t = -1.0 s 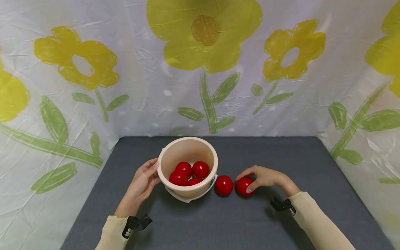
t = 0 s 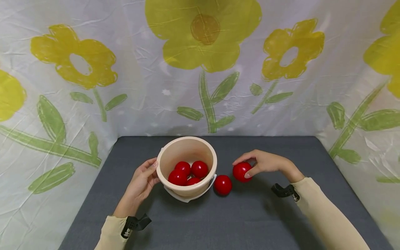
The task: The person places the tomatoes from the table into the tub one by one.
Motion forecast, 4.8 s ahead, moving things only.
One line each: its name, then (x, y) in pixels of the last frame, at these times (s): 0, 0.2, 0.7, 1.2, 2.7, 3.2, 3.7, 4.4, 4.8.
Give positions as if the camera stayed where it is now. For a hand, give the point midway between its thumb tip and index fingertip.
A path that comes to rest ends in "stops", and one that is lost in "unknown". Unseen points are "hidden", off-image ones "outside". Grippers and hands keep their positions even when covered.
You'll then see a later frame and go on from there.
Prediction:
red tomato: (242, 172) (238, 162) (215, 147) (198, 146) (192, 171) stops
right hand: (235, 169) (230, 160) (208, 145) (190, 143) (175, 157) (175, 157) (190, 145) (221, 174) (217, 182)

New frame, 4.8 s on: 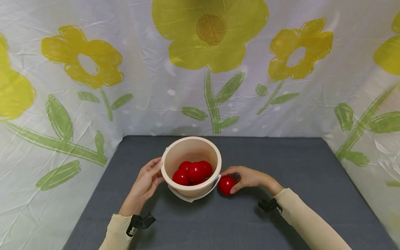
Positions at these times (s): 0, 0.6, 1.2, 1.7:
red tomato: (227, 185) (229, 185) (236, 163) (220, 141)
right hand: (221, 183) (223, 182) (231, 160) (216, 138)

